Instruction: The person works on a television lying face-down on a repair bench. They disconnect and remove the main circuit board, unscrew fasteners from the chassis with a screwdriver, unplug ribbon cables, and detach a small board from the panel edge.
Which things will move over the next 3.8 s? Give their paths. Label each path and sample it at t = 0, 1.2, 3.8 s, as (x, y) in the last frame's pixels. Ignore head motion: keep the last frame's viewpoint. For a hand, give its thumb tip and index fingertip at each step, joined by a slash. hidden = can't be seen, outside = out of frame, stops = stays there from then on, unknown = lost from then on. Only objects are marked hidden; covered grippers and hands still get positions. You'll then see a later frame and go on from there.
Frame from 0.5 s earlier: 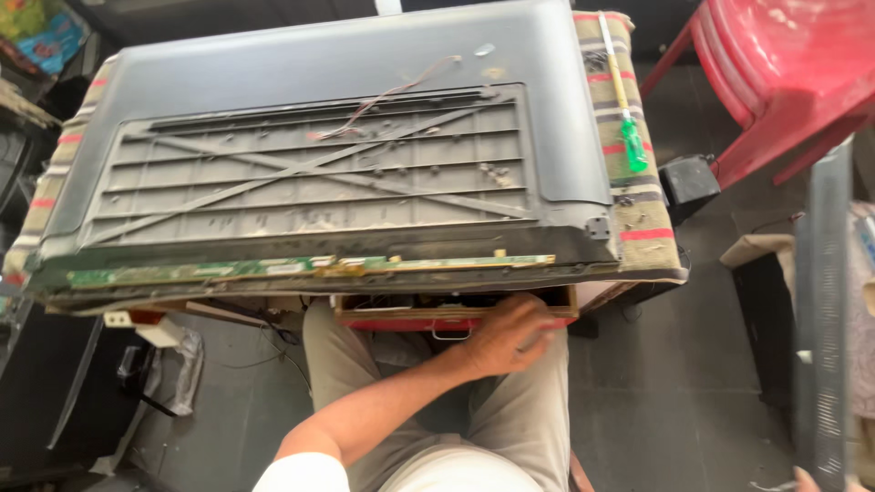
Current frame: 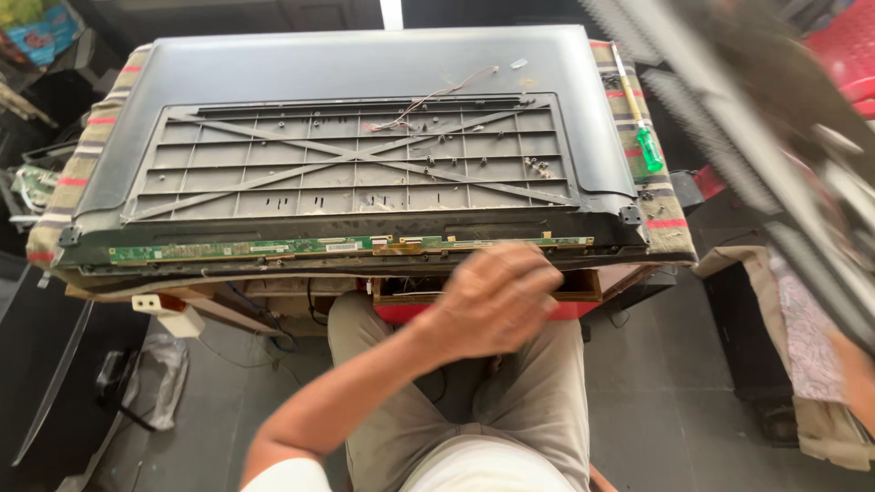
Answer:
dark plastic TV back cover with speakers and wires: (777, 150) (328, 181) (320, 185)
screwdriver with green handle and yellow shaft: (636, 115) (636, 115) outside
left hand: (552, 306)/(553, 288) (283, 261)/(277, 250) (596, 65)/(598, 61)
right hand: (784, 319)/(817, 325) (446, 264)/(447, 258) unknown

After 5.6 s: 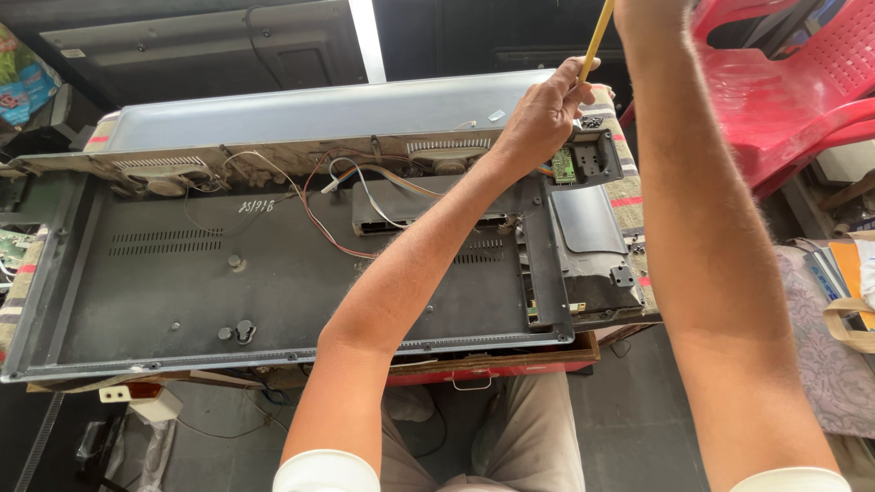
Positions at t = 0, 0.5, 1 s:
screwdriver with green handle and yellow shaft: (602, 23) (596, 25) (580, 59)
left hand: (588, 85)/(597, 55) (594, 83)/(565, 90) (587, 85)/(568, 88)

